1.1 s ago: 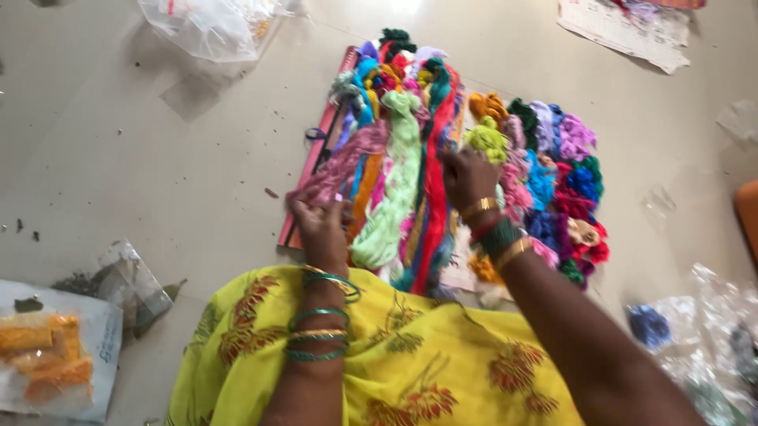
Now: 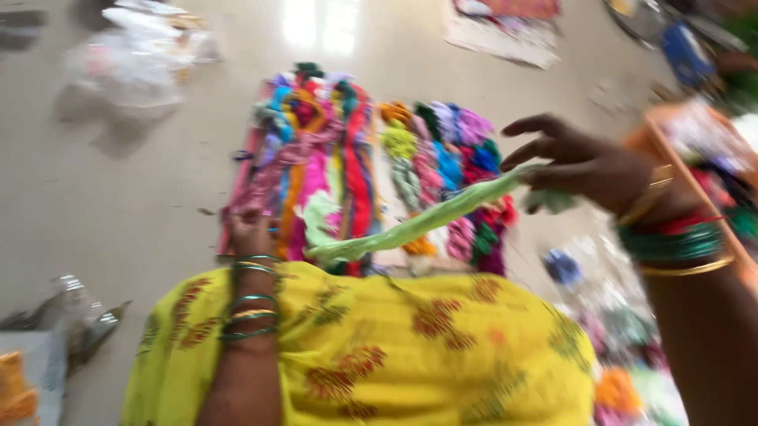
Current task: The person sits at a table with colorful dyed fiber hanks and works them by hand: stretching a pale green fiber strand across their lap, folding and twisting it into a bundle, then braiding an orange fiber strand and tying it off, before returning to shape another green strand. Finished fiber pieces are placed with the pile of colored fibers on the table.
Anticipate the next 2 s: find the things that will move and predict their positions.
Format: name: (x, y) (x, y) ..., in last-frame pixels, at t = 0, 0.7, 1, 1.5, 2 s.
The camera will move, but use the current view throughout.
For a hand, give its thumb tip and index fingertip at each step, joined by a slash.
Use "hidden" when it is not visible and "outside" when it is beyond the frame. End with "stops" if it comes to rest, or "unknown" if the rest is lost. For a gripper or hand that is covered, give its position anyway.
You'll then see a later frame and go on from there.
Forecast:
pale green fiber hank: (420, 222) (678, 331) (531, 352) (516, 364) (473, 333)
dusty pink fiber hank: (275, 173) (263, 189) stops
left hand: (270, 218)/(253, 211) (387, 304)/(390, 279) (429, 361)/(433, 319) (393, 337)/(398, 329) (342, 296)/(340, 293)
right hand: (525, 174)/(507, 137) (675, 337)/(666, 297) (444, 342)/(445, 321) (453, 359)/(443, 333) (634, 380)/(631, 362)

